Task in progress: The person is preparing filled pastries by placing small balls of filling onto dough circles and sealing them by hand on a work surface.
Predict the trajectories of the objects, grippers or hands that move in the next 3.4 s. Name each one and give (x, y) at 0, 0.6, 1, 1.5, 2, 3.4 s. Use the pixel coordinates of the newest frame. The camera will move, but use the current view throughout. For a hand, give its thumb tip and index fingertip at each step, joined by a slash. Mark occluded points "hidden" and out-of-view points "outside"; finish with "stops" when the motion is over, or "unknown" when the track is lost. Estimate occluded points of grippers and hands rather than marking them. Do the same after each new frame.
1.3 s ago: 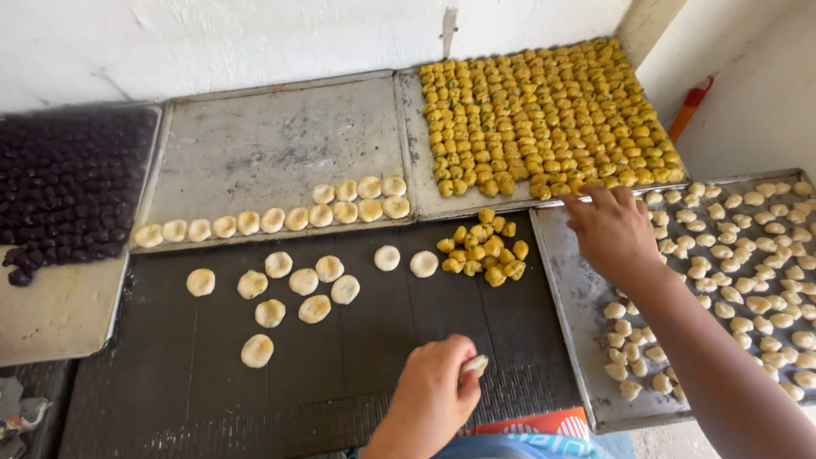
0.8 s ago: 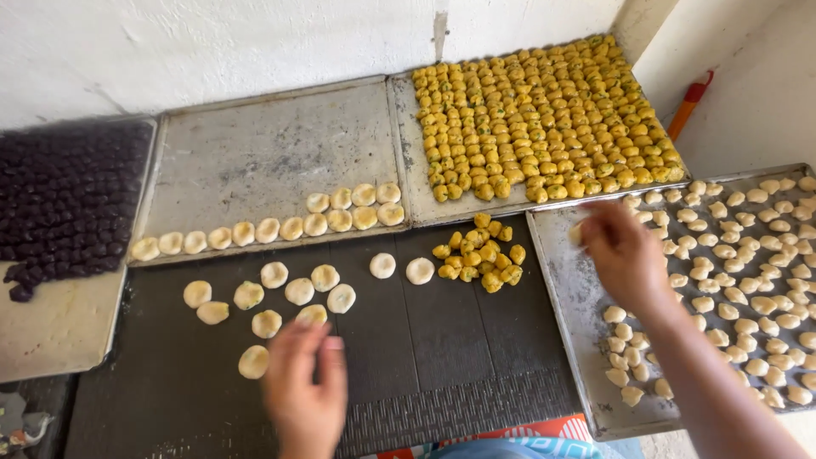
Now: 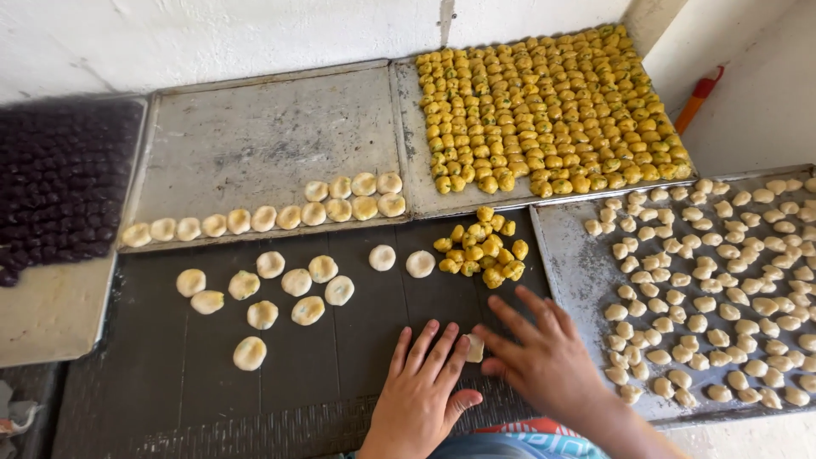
yellow filling ball: hidden (531, 280) (520, 277) (553, 298) (480, 353) (478, 350)
left hand: (483, 398)/(469, 339) (482, 394)/(479, 357) (480, 392)/(478, 357) (481, 390)/(480, 355) (465, 348)/(464, 349) (477, 363)/(474, 344)
right hand: (486, 362)/(476, 320) (548, 273)/(532, 261) (525, 286)/(521, 273) (521, 297)/(516, 284) (482, 359)/(474, 341) (481, 353)/(464, 347)

